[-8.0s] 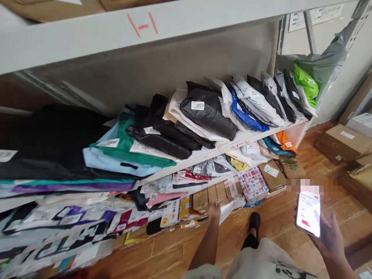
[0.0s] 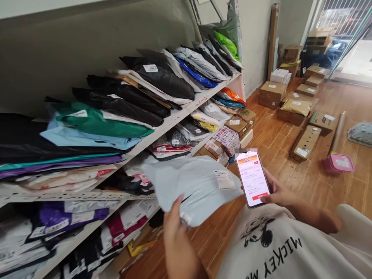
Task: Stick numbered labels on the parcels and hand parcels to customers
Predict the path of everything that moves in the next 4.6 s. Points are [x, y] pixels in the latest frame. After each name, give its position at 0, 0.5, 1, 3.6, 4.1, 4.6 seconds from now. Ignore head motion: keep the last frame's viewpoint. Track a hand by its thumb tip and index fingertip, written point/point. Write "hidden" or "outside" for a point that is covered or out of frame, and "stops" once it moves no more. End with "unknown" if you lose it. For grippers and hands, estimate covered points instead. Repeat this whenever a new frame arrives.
light grey plastic mailer parcel: hidden [210, 191] [228, 166] hidden outside outside
smartphone: [253, 178] [251, 182] [245, 187] outside outside outside
right hand: [261, 202]/[250, 168] [255, 176]/[248, 173] [252, 178]/[242, 177] outside outside outside

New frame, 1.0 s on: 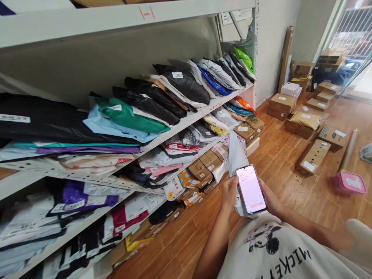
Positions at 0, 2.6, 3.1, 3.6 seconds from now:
light grey plastic mailer parcel: [237, 167] hidden outside outside
smartphone: [251, 189] outside outside outside
right hand: [259, 181]/[248, 179] outside outside outside

